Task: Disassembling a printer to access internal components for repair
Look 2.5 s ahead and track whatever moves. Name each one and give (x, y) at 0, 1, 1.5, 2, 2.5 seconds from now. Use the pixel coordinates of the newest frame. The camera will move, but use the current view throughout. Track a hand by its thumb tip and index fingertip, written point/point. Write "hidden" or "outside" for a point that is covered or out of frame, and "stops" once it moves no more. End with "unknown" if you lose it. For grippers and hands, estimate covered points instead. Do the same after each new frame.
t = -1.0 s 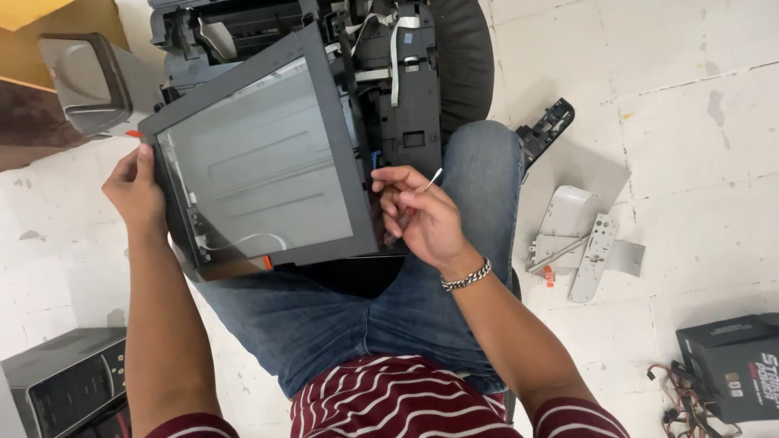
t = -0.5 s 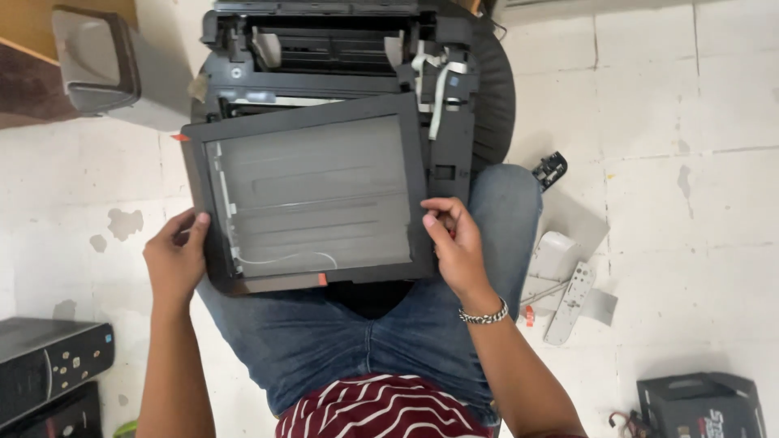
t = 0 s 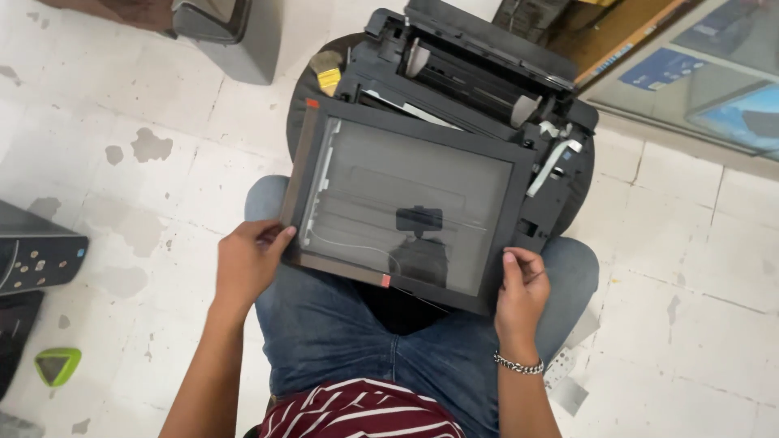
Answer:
black scanner unit with glass: (407, 204) (456, 168) (494, 179) (472, 171) (442, 161)
left hand: (294, 232)/(279, 225) (309, 313)/(269, 263) (350, 336)/(303, 276) (358, 330)/(310, 284) (275, 291)/(320, 233)
right hand: (508, 256)/(507, 251) (515, 245)/(506, 247) (508, 256)/(504, 256) (504, 242)/(494, 264) (495, 248)/(499, 243)

